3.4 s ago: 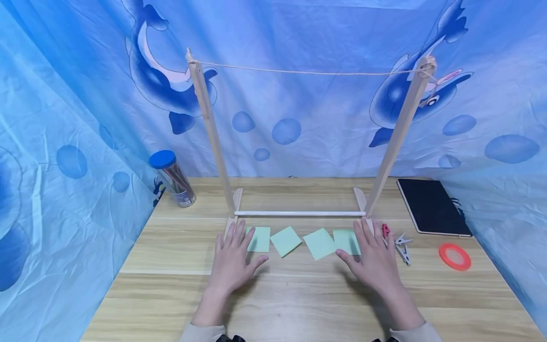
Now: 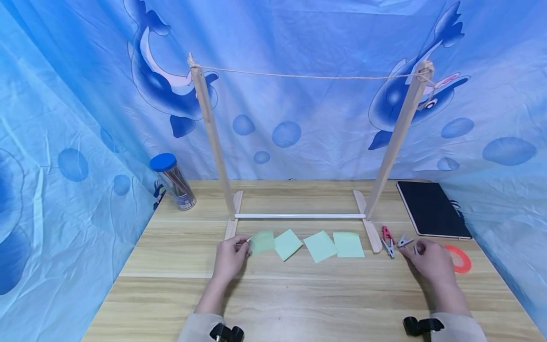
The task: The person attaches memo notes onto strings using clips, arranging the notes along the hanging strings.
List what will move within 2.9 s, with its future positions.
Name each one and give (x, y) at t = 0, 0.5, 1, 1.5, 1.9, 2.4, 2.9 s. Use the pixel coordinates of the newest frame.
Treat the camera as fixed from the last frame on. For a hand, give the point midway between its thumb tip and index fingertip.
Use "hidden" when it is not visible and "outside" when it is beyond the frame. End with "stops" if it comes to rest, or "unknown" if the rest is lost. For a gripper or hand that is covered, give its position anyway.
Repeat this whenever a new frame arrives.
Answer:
green sticky note: (262, 241) (259, 238) (257, 231) (252, 201) (247, 171) (242, 134) (239, 113)
gray clothespin: (415, 248) (414, 244) (412, 232) (389, 203) (360, 175) (309, 112) (256, 56)
left hand: (245, 243) (241, 239) (239, 228) (232, 197) (225, 164) (217, 124) (213, 101)
right hand: (407, 254) (411, 241) (411, 228) (390, 201) (360, 174) (307, 105) (250, 35)

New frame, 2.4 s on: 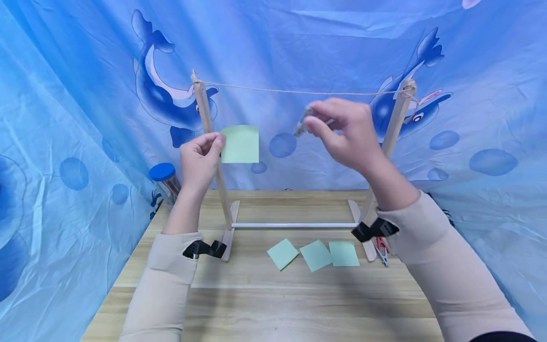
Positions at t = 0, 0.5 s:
green sticky note: (240, 144) (238, 125)
gray clothespin: (303, 123) (255, 74)
left hand: (216, 135) (213, 114)
right hand: (301, 118) (249, 55)

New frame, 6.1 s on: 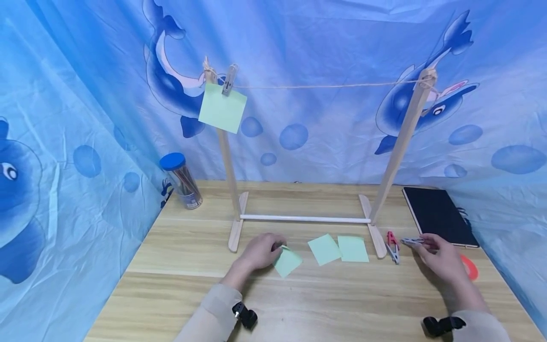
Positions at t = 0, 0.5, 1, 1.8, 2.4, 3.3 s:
green sticky note: (288, 262) (293, 249) (290, 231) (283, 197) (282, 146) (274, 118)
gray clothespin: (413, 242) (413, 236) (413, 234) (385, 196) (347, 136) (285, 68)
left hand: (280, 250) (275, 242) (271, 232) (264, 187) (260, 134) (255, 102)
right hand: (415, 243) (417, 240) (411, 240) (390, 196) (353, 129) (280, 46)

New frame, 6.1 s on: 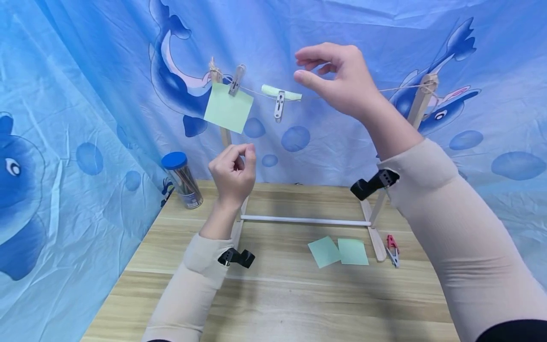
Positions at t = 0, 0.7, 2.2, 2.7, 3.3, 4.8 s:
green sticky note: (324, 252) (324, 252) (324, 262) (323, 267) (323, 264) (329, 171)
gray clothespin: (394, 257) (394, 257) (397, 256) (402, 251) (411, 257) (409, 181)
left hand: (246, 147) (261, 165) (318, 255) (318, 257) (314, 251) (308, 163)
right hand: (291, 65) (303, 94) (393, 265) (391, 253) (401, 261) (410, 183)

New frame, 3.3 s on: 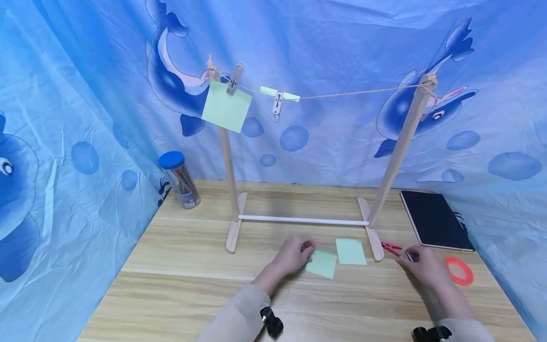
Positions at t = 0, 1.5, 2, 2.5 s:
green sticky note: (321, 264) (328, 171) (337, 149) (329, 131)
gray clothespin: (409, 256) (408, 181) (388, 115) (346, 78)
left hand: (312, 251) (306, 163) (315, 137) (306, 118)
right hand: (399, 260) (408, 183) (390, 112) (345, 62)

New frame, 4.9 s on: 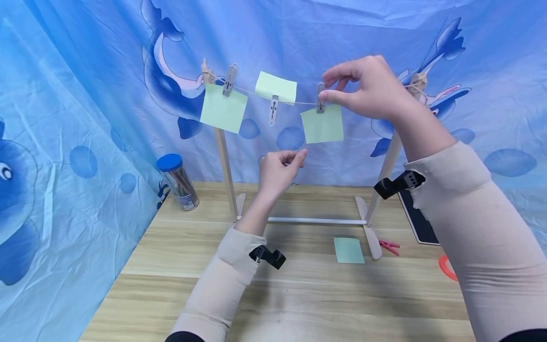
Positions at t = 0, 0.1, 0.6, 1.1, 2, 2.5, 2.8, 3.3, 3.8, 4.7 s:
green sticky note: (349, 251) (349, 251) (349, 251) (349, 251) (346, 252) (340, 253) (338, 253) (336, 253) (335, 250) (345, 200)
red clothespin: (390, 247) (390, 247) (390, 247) (390, 247) (389, 244) (391, 247) (391, 247) (391, 243) (390, 237) (409, 204)
left hand: (302, 154) (302, 159) (308, 203) (325, 243) (335, 253) (323, 249) (325, 247) (325, 247) (323, 245) (330, 188)
right hand: (318, 86) (321, 83) (379, 119) (394, 210) (386, 248) (392, 251) (396, 252) (394, 249) (390, 238) (416, 204)

